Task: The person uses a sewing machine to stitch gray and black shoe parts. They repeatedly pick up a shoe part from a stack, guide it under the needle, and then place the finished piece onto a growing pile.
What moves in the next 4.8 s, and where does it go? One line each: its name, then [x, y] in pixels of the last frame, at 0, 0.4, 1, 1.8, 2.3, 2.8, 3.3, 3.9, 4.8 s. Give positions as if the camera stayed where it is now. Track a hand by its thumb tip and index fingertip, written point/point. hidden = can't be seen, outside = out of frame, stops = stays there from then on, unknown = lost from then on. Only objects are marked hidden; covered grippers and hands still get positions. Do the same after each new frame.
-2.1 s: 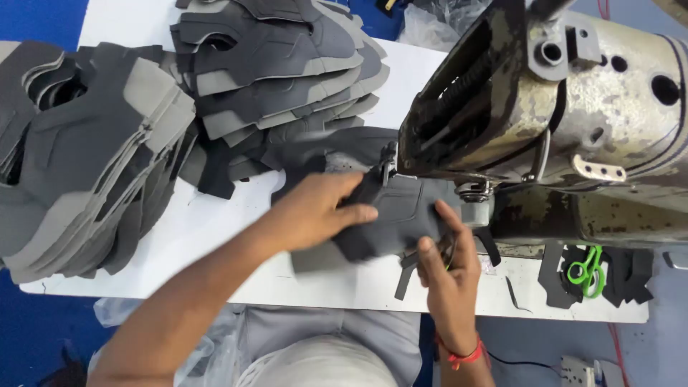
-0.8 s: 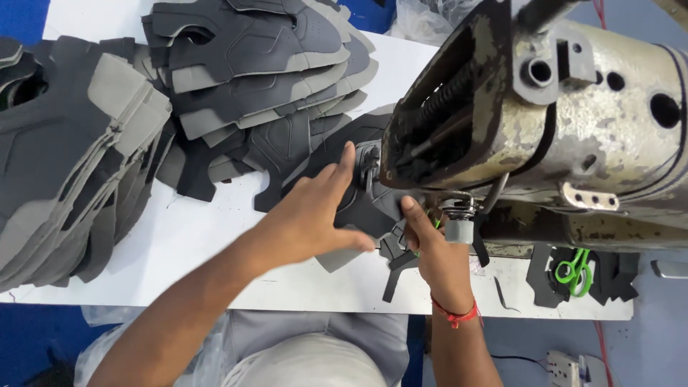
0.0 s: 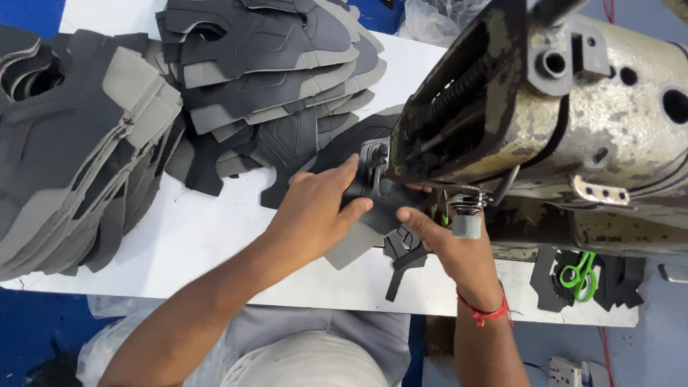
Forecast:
gray and black shoe upper: [365, 188] [364, 187] [373, 191] [365, 167] [367, 150] [368, 136] [344, 158] stops
gray and black shoe upper: [59, 129] [59, 129] [59, 129] [59, 129] [59, 129] [59, 129] [59, 129] [59, 129] [45, 109]
black Y-shaped trim piece: hidden hidden hidden hidden hidden hidden hidden [384, 279] [358, 285]
green-handled thread snips: [442, 211] [436, 209] [424, 216] [438, 218] hidden hidden hidden [437, 276] [412, 312]
left hand: [368, 206]/[355, 157] [363, 208]/[356, 154] [358, 165]/[391, 159] [364, 191]/[363, 152] [363, 173]/[371, 133] [372, 184]/[364, 140] [302, 295]/[305, 280] [371, 287]/[368, 262] outside
right hand: [401, 211]/[411, 187] [396, 215]/[407, 192] [388, 206]/[403, 205] [417, 203]/[419, 191] [432, 191]/[434, 198] [518, 140]/[509, 120] [517, 122]/[517, 119] [396, 271]/[400, 267] [384, 300]/[389, 277]

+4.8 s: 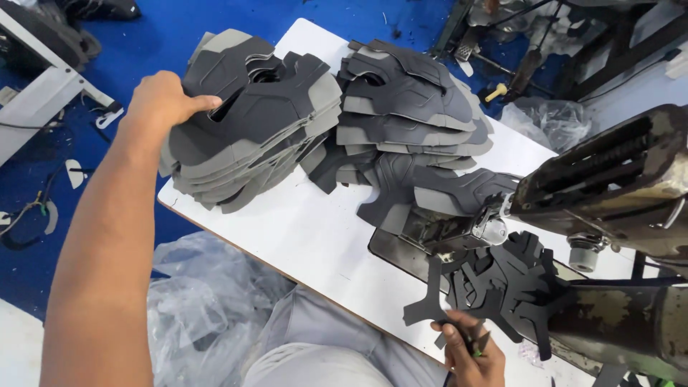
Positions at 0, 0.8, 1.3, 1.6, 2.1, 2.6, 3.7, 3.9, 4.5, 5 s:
gray and black shoe upper: [245, 97] [243, 89] [238, 115] [335, 211] [449, 296] [432, 296] [409, 288] [409, 287] [408, 290] [410, 294]
black Y-shaped trim piece: [428, 306] [392, 319] [367, 318] [380, 324] [421, 305] [461, 286] [431, 277] stops
green-handled thread snips: [476, 346] [443, 338] [413, 336] [405, 332] [515, 373] [501, 336] [464, 310] stops
left hand: [219, 106]/[179, 99] [222, 99]/[163, 52] [229, 57]/[213, 53] [308, 215]/[315, 191] [423, 258]/[428, 247] [432, 280]/[427, 260] [405, 253]/[402, 257] [406, 253]/[405, 256] [406, 258]/[395, 265] [416, 270]/[411, 260]
right hand: [452, 326]/[458, 309] [417, 330]/[414, 323] [394, 333]/[386, 326] [379, 339]/[370, 320] [496, 352]/[491, 356] [478, 316]/[482, 305] [446, 297]/[439, 283] [446, 298]/[438, 285] [434, 294]/[434, 288] [436, 298]/[435, 291]

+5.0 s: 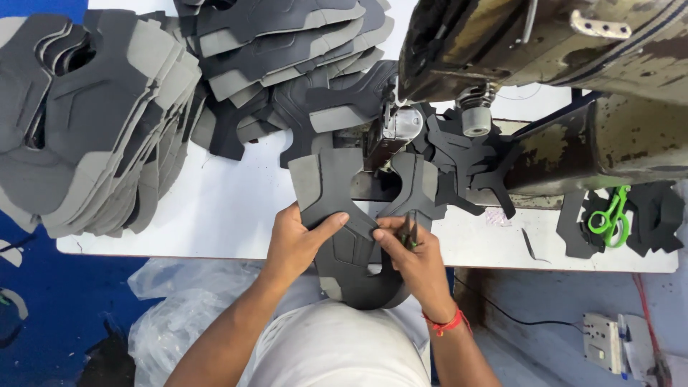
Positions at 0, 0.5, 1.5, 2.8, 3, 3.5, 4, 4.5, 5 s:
gray and black shoe upper: [363, 234] [362, 234] [384, 230] [389, 228] [390, 220] [390, 209] [395, 205] [389, 195] [376, 173]
black Y-shaped trim piece: [360, 218] [359, 218] [367, 217] [388, 207] [387, 195] [390, 181] [397, 177] [390, 162] [393, 141]
green-handled thread snips: [410, 233] [435, 235] [431, 274] [436, 259] [442, 247] [448, 229] [456, 214] [452, 191] [442, 172]
left hand: [344, 218]/[338, 209] [341, 218]/[334, 208] [348, 210]/[346, 174] [375, 189]/[372, 182] [379, 165]/[372, 165] [383, 141]/[377, 143] [386, 150]/[372, 120] [371, 152]/[355, 149] [375, 113]/[362, 105]
right hand: [377, 234]/[377, 226] [411, 226]/[403, 217] [397, 259]/[399, 244] [406, 249]/[410, 236] [409, 238]/[412, 221] [413, 223]/[416, 208] [419, 211]/[421, 199] [415, 192]/[419, 181] [408, 170]/[418, 160]

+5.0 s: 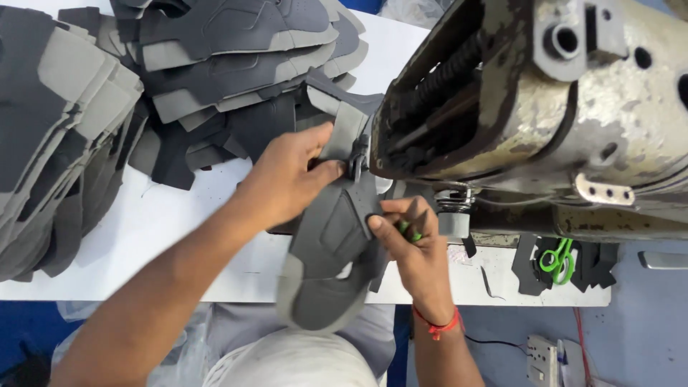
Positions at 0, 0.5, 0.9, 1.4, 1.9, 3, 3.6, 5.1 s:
gray and black shoe upper: [346, 99] [346, 99] [346, 99] [346, 99] [346, 99] [346, 99] [346, 99] [165, 74]
gray and black shoe upper: [339, 226] [324, 224] [305, 236] [310, 230] [309, 210] [359, 204] [366, 209] [382, 296]
black Y-shaped trim piece: [360, 191] [363, 194] [356, 187] [363, 187] [365, 175] hidden hidden hidden
green-handled thread snips: [410, 227] [399, 226] [394, 221] [398, 229] [400, 214] [467, 262] [451, 262] [280, 206]
left hand: [341, 163]/[328, 151] [347, 159]/[341, 111] [352, 200]/[345, 145] [352, 204]/[349, 144] [350, 188]/[359, 123] [346, 176]/[312, 137] [344, 172]/[311, 132] [215, 92]/[110, 81]
right hand: [374, 222]/[385, 210] [362, 217]/[376, 211] [358, 214]/[371, 205] [365, 221]/[376, 205] [370, 196]/[377, 192] [426, 240]/[449, 225] [418, 243]/[430, 235] [232, 195]/[278, 182]

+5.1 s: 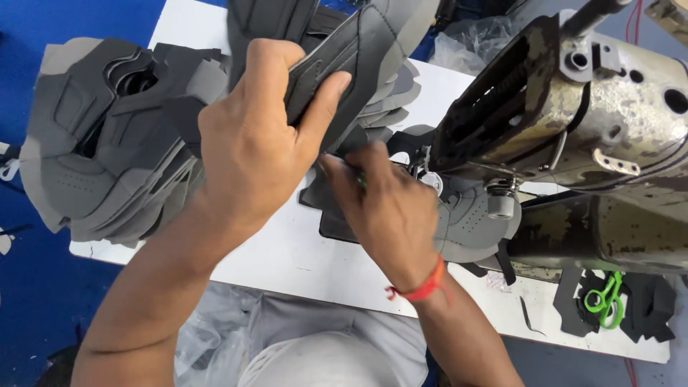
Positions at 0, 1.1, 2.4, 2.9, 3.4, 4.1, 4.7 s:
gray and black shoe upper: [323, 65] [358, 64] [280, 65] stops
gray and black shoe upper: [446, 215] [446, 215] [413, 179] [411, 163] [411, 164] [413, 163] [432, 168]
green-handled thread snips: [355, 175] [341, 238] [460, 224] [464, 208] [466, 206] [462, 204] [456, 215]
left hand: [346, 77]/[302, 64] [342, 55]/[304, 18] [405, 208]/[397, 158] [410, 217]/[401, 138] [403, 191]/[391, 148] [402, 189]/[402, 141] [413, 150]/[441, 100]
right hand: [322, 164]/[356, 157] [306, 242]/[328, 220] [433, 203]/[443, 184] [441, 190]/[437, 198] [441, 186]/[444, 197] [426, 199]/[432, 199] [422, 199]/[436, 200]

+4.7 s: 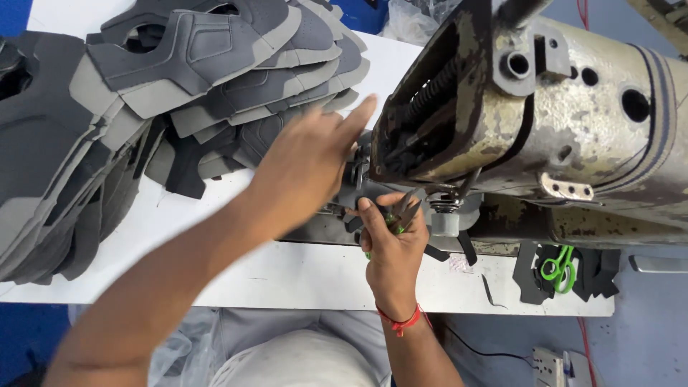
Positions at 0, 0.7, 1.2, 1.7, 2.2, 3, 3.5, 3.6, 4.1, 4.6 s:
gray and black shoe upper: [355, 188] [343, 171] [337, 149] [337, 135] [337, 136] [362, 181] stops
black Y-shaped trim piece: [387, 262] [387, 262] [387, 262] [387, 262] [387, 262] [384, 289] [331, 259] [327, 255] [298, 240] [310, 248]
green-handled thread snips: [402, 217] [413, 226] hidden hidden hidden [428, 297] [402, 289] [405, 289] [387, 286] [386, 291]
left hand: [347, 152]/[370, 94] [341, 190]/[339, 149] [334, 186]/[342, 149] [342, 178]/[348, 143] [334, 183]/[321, 133] [332, 245]/[328, 218] [325, 281]/[304, 222] [319, 276]/[290, 217] [300, 258]/[305, 248] [307, 268]/[305, 267]
right hand: [365, 203]/[380, 202] [385, 207]/[390, 189] [416, 188]/[435, 173] [413, 198]/[417, 194] [407, 156]/[409, 143] [402, 287]/[398, 280] [376, 273]/[376, 258] [380, 274]/[377, 261] [362, 274]/[358, 263] [357, 281]/[356, 269]

